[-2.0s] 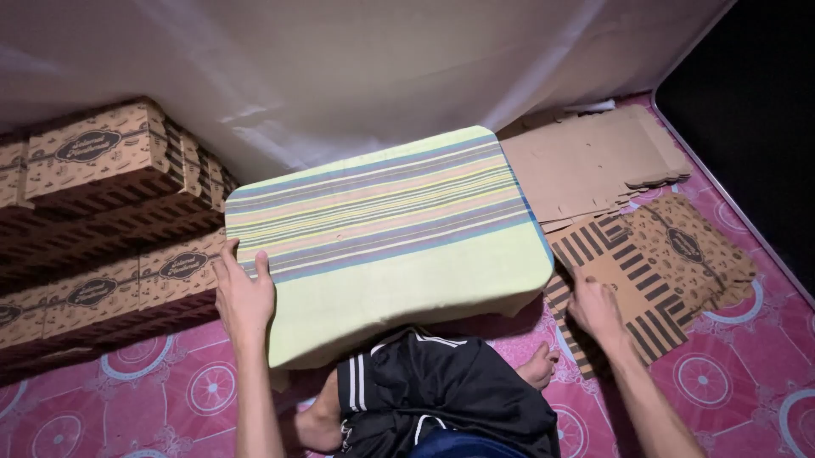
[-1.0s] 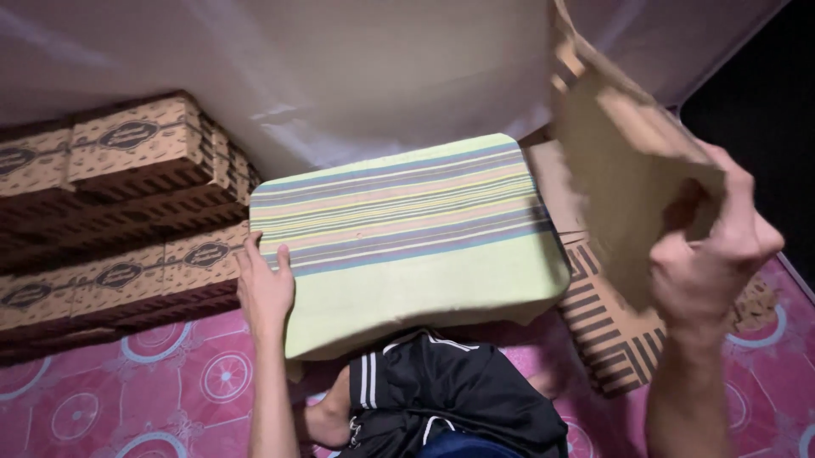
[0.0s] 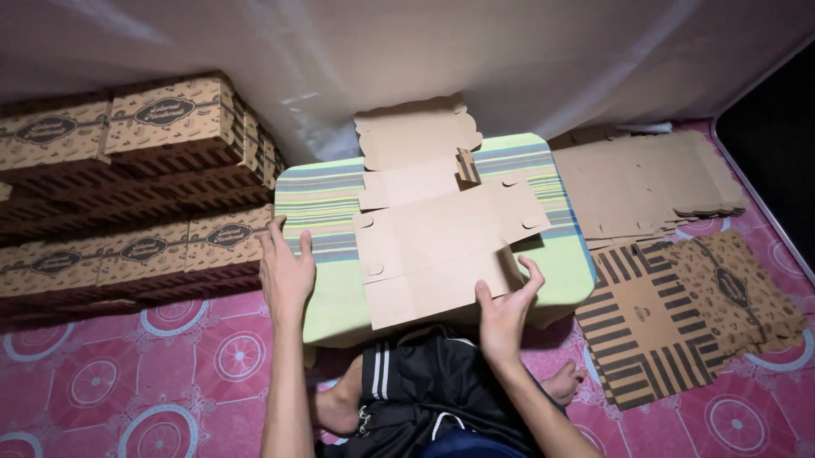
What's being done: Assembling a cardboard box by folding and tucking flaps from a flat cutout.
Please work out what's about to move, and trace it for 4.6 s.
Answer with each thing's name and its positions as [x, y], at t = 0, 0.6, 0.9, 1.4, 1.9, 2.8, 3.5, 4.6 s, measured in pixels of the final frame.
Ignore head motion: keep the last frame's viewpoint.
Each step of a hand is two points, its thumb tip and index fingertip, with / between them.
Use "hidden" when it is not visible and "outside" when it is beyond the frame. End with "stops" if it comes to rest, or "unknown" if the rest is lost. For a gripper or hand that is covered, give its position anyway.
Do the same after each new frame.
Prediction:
left hand: [305, 234]/[286, 217] [355, 263]/[346, 257] [369, 261]/[363, 254] [401, 216]/[394, 207] [429, 228]/[416, 203] [459, 248]/[449, 208] [470, 268]/[449, 208] [470, 268]/[449, 209]
right hand: [483, 286]/[527, 259] [521, 262]/[527, 225] [537, 238]/[531, 204] [470, 217]/[467, 186] [452, 229]/[454, 197] [457, 232]/[453, 199] [477, 243]/[465, 209] [490, 292]/[474, 252]

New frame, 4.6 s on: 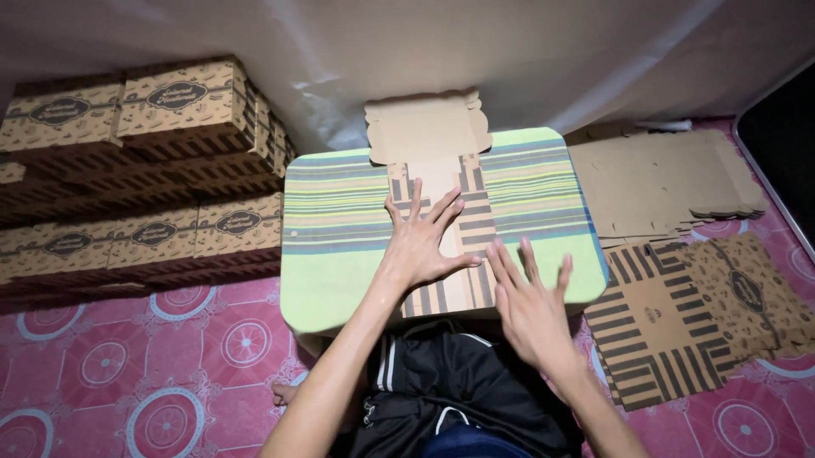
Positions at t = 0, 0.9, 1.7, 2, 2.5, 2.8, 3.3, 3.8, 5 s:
left hand: [482, 265]/[461, 204] [477, 263]/[460, 205] [403, 228]/[412, 183] [418, 231]/[406, 200] [407, 195]/[401, 166] [416, 252]/[414, 216] [409, 214]/[408, 180] [420, 304]/[416, 267] [442, 245]/[413, 200]
right hand: [502, 289]/[487, 248] [483, 178]/[464, 159] [420, 282]/[415, 192] [423, 279]/[417, 193] [420, 279]/[416, 192] [422, 279]/[417, 191] [420, 279]/[417, 190] [422, 279]/[417, 190] [431, 230]/[430, 191]

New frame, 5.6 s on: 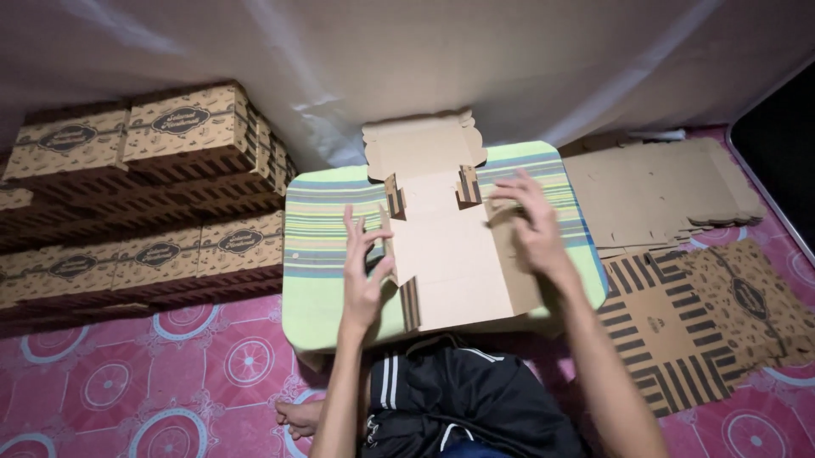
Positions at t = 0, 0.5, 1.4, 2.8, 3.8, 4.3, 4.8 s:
left hand: [394, 256]/[392, 238] [389, 340]/[402, 268] [383, 259]/[362, 252] [451, 290]/[448, 260] [403, 284]/[408, 260] [441, 280]/[438, 256] [406, 282]/[403, 262]
right hand: [518, 226]/[488, 199] [557, 318]/[511, 271] [524, 247]/[520, 232] [458, 301]/[479, 246] [454, 304]/[470, 251] [473, 297]/[484, 250] [413, 307]/[406, 262]

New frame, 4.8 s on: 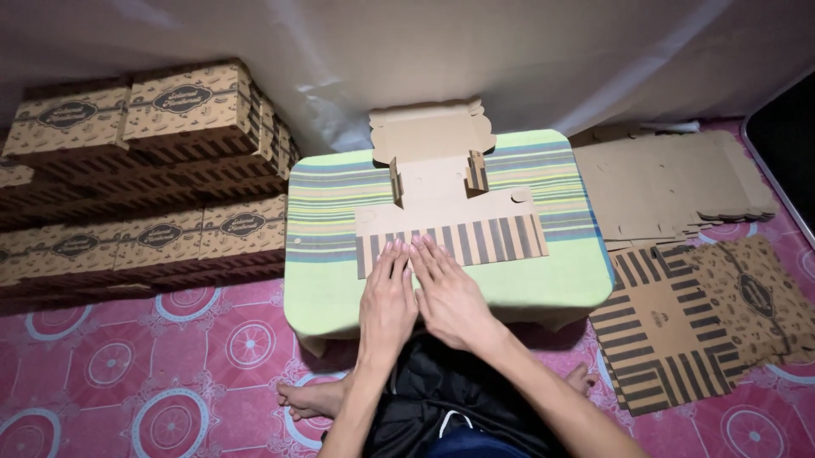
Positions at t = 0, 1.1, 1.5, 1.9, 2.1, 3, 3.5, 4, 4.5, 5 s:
left hand: [410, 270]/[407, 249] [412, 274]/[418, 252] [414, 271]/[418, 253] [501, 270]/[495, 237] [478, 272]/[470, 233] [417, 260]/[382, 218] [367, 286]/[359, 246] [364, 273]/[366, 262] [364, 280]/[365, 257] [389, 266]/[358, 237]
right hand: [417, 295]/[410, 250] [441, 298]/[439, 254] [480, 279]/[477, 242] [503, 271]/[504, 229] [504, 272]/[504, 230] [503, 246]/[534, 194] [549, 265]/[565, 219] [546, 253]/[542, 236] [547, 264]/[553, 233] [528, 244]/[548, 210]

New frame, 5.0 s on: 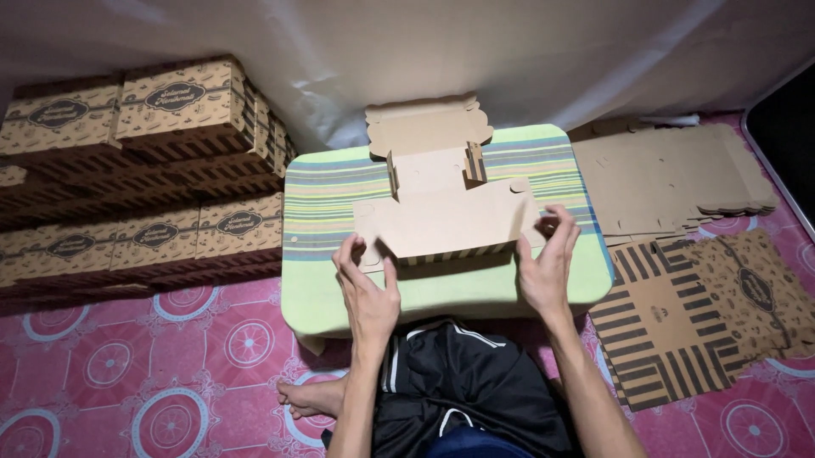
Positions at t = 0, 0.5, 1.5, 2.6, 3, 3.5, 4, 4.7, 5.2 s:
left hand: [386, 263]/[355, 235] [384, 248]/[365, 228] [394, 237]/[379, 222] [388, 238]/[369, 218] [389, 236]/[320, 202] [390, 242]/[346, 207] [389, 241]/[347, 206] [378, 240]/[346, 206] [391, 243]/[382, 221]
right hand: [526, 241]/[547, 206] [515, 243]/[520, 229] [417, 270]/[410, 245] [393, 257]/[385, 239] [387, 260]/[388, 238] [389, 258]/[387, 236] [389, 258]/[386, 237] [389, 257]/[386, 236] [396, 261]/[393, 241]

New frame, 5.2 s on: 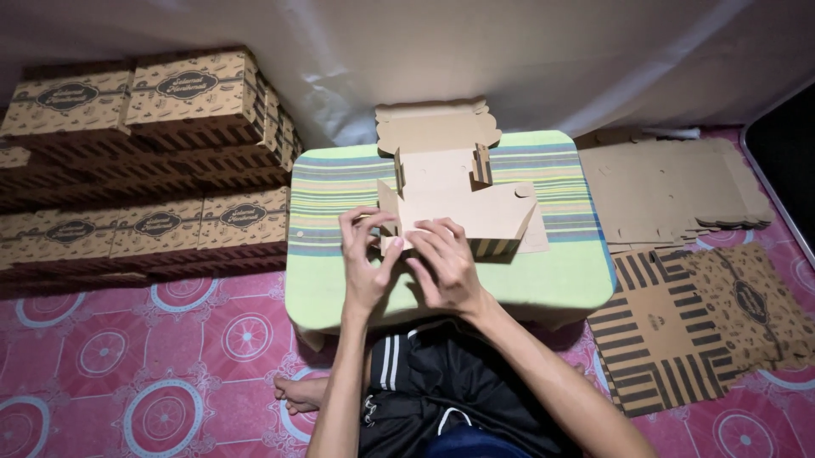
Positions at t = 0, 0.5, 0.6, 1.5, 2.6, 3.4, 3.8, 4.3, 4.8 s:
left hand: [400, 240]/[392, 218] [401, 241]/[398, 234] [401, 241]/[400, 234] [398, 238]/[402, 251] [503, 263]/[526, 232] [504, 263]/[528, 235] [503, 259]/[525, 232] [503, 263]/[526, 233] [501, 266]/[526, 234]
right hand: [406, 258]/[403, 238] [407, 242]/[407, 252] [406, 241]/[406, 252] [541, 223]/[552, 205] [527, 230]/[524, 213] [543, 233]/[546, 218] [524, 237]/[529, 218] stops

